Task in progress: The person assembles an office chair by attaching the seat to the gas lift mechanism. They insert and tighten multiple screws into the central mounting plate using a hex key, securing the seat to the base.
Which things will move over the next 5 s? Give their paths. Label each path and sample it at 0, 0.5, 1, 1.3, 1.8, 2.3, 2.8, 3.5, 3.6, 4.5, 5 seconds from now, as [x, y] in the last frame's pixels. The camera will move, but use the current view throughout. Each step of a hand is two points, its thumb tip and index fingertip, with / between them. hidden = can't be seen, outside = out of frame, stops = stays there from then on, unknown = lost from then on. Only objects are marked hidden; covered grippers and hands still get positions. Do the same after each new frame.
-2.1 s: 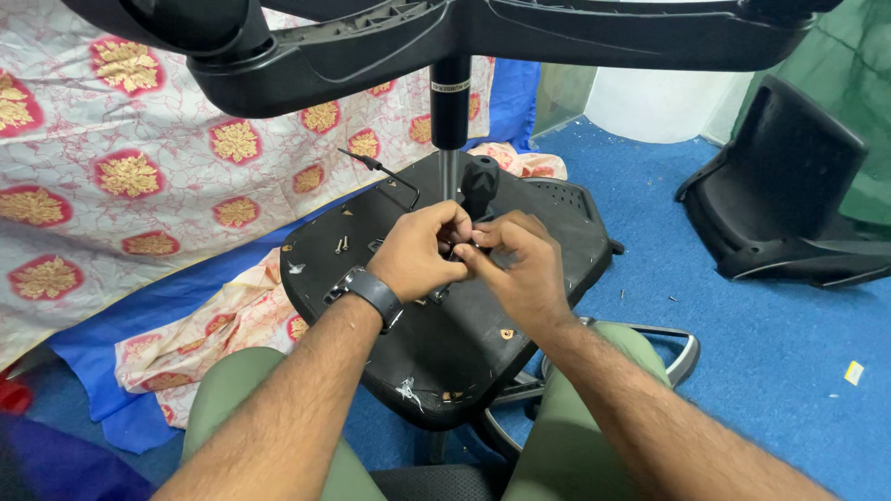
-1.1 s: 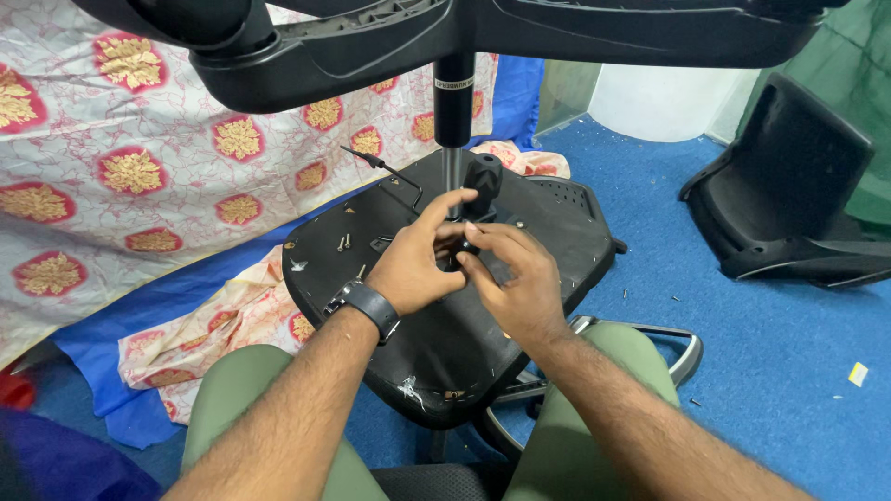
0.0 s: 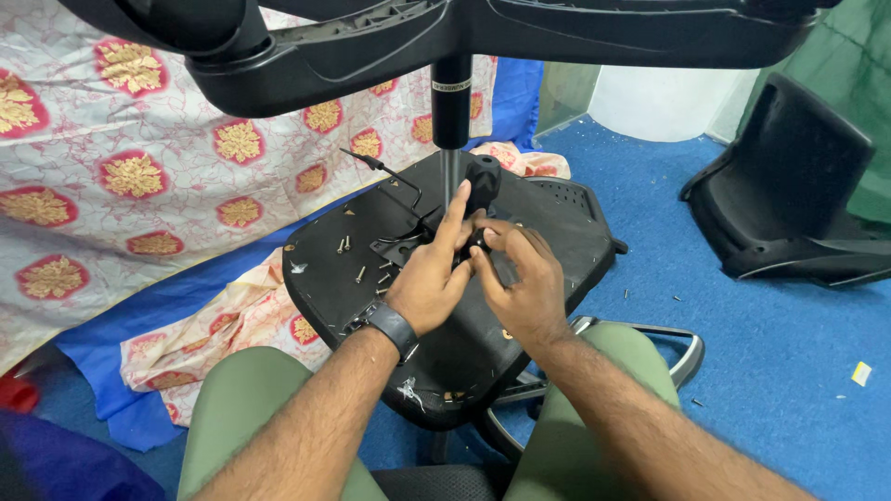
black-handled screwdriver: [476, 242] [501, 281] [493, 290] [491, 285] [502, 270] [533, 279] [552, 281] [524, 302] [523, 302] [507, 301] [522, 285]
black chair seat with mounting plate: [444, 287] [444, 287] [448, 285] [456, 286] [454, 279] [473, 279] [467, 281] stops
black five-star wheeled chair base with gas lift: [461, 24] [461, 24] [466, 33] [476, 35] [467, 28] [464, 22] [442, 31] [434, 33] stops
small metal screw: hidden hidden hidden hidden hidden hidden hidden hidden hidden [476, 316] [466, 300]
left hand: [472, 261]/[460, 178] [433, 283]/[418, 241] [404, 330]/[376, 296] [410, 341]/[382, 305] [456, 375]/[440, 335] [524, 379]/[531, 356] [510, 340]/[506, 304] [478, 327]/[464, 300] [483, 328]/[470, 305] [499, 320]/[491, 309] [465, 304]/[462, 292]
right hand: [474, 251]/[490, 239] [466, 282]/[482, 281] [469, 291]/[484, 288] [469, 289]/[484, 283] [493, 278]/[505, 273] [521, 281]/[527, 269] [535, 284]/[538, 266] [530, 308]/[525, 295] [529, 313]/[528, 300] [488, 314]/[505, 308] [499, 294]/[522, 299]

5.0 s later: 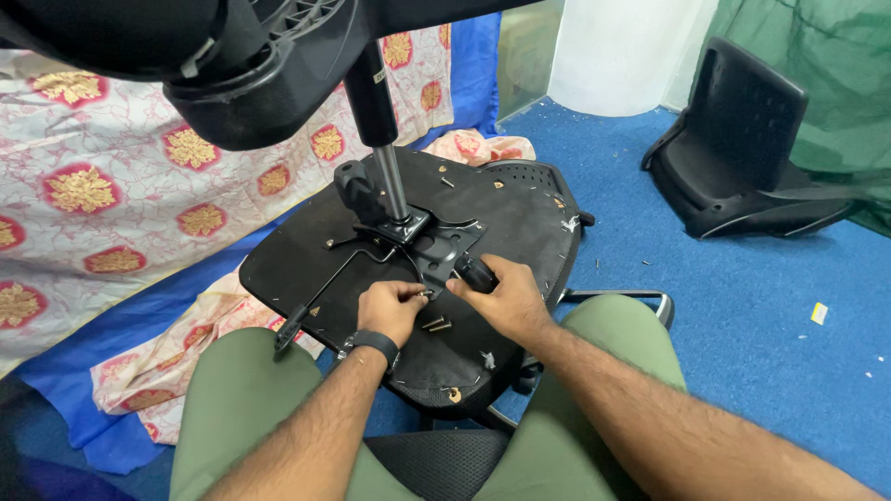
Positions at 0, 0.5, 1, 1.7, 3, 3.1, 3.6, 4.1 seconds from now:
black-handled screwdriver: [473, 273] [480, 270] [459, 216] [447, 224] [430, 224] [423, 228] [425, 240] [425, 241]
right hand: [451, 285]/[476, 287] [462, 278]/[472, 269] [445, 230]/[459, 182] [436, 231]/[457, 198] [415, 229]/[433, 196] [412, 243]/[425, 200] [413, 252]/[420, 216] [415, 248]/[428, 222]

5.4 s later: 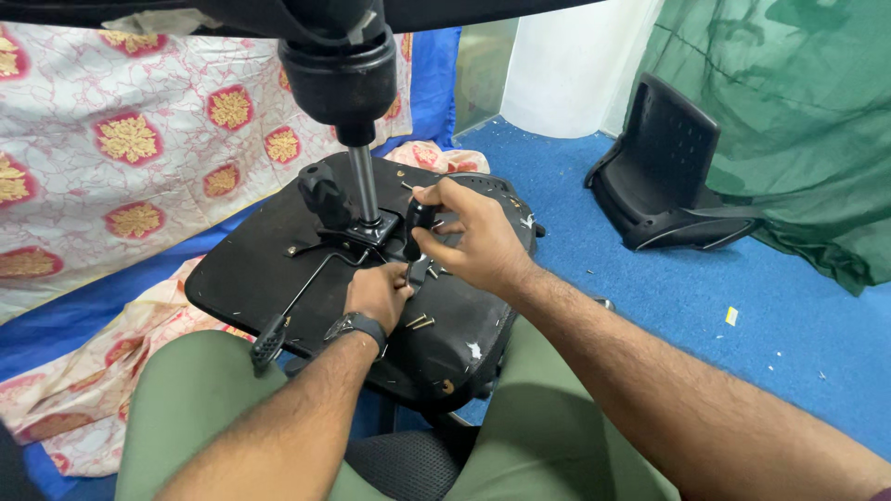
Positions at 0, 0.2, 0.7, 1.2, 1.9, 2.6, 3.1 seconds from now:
black-handled screwdriver: [418, 227] [415, 230] [407, 237] [402, 236] [422, 225] stops
black five-star wheeled chair base with gas lift: [334, 11] [334, 11] [334, 11] [334, 11] [334, 11] outside outside
left hand: [412, 290]/[410, 270] [408, 290]/[408, 267] [416, 273]/[398, 259] [416, 269]/[400, 251] [397, 170]/[397, 128] [343, 82]/[358, 64] [275, 87]/[309, 74]
right hand: [419, 237]/[423, 204] [414, 239]/[417, 211] [403, 246]/[404, 215] [399, 240]/[404, 215] [419, 229]/[426, 206] stops

